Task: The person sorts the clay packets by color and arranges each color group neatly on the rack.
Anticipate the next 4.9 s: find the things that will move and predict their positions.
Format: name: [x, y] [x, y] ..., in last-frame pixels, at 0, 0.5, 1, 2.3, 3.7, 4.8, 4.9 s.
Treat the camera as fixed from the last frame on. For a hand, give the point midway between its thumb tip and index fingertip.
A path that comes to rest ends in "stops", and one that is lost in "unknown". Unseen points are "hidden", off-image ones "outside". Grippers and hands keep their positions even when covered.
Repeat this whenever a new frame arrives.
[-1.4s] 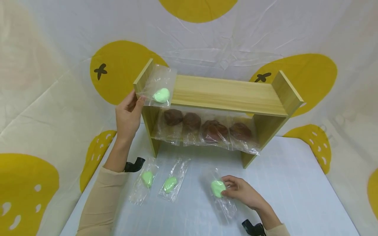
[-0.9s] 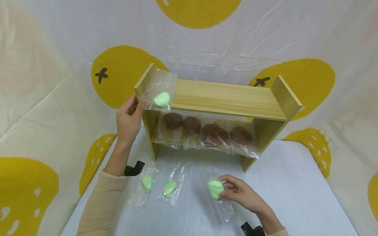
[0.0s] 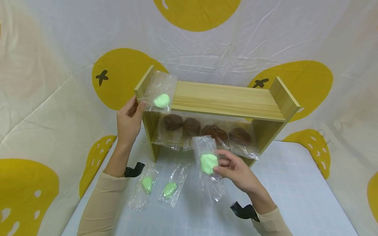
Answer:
green clay in clear packet: [209, 166] [203, 144] [197, 115] [188, 89] [186, 92] stops
right hand: [213, 164] [206, 141] [202, 110] [194, 81] [197, 89] [195, 153] [195, 158]

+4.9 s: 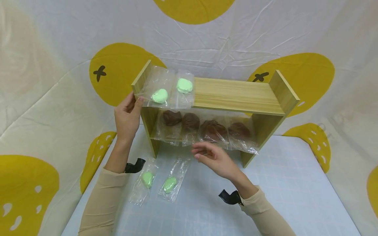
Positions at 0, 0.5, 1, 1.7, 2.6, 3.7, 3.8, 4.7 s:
right hand: [193, 153] [194, 165] [192, 171] [188, 170] [176, 172] [177, 169] [178, 169] [178, 175]

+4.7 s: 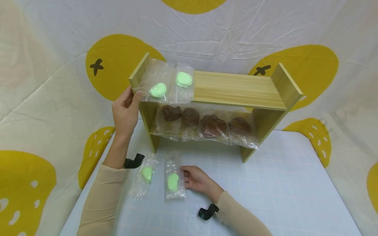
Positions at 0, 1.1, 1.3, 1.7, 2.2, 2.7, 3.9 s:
green clay in clear packet: [173, 178] [176, 180] [178, 180] [182, 177] [196, 158] [214, 126] [212, 72]
right hand: [178, 171] [180, 175] [181, 176] [186, 175] [202, 158] [220, 126] [216, 68]

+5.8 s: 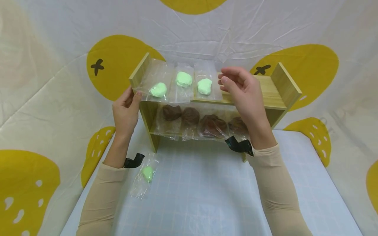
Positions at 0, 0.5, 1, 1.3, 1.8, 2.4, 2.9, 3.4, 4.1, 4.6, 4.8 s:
right hand: [221, 74] [222, 105] [207, 132] [191, 149] [172, 164] [161, 158] [156, 162] [158, 163] [160, 158] [159, 166] [159, 164]

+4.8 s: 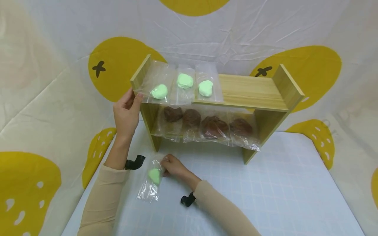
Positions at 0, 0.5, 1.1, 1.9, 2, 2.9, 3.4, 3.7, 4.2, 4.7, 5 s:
green clay in clear packet: [153, 178] [161, 176] [164, 180] [171, 177] [172, 177] [189, 178] [218, 144] [236, 115] [241, 92] [243, 79] [242, 82]
right hand: [160, 165] [166, 164] [165, 173] [174, 172] [176, 172] [193, 170] [226, 137] [246, 105] [249, 78] [250, 68] [251, 67]

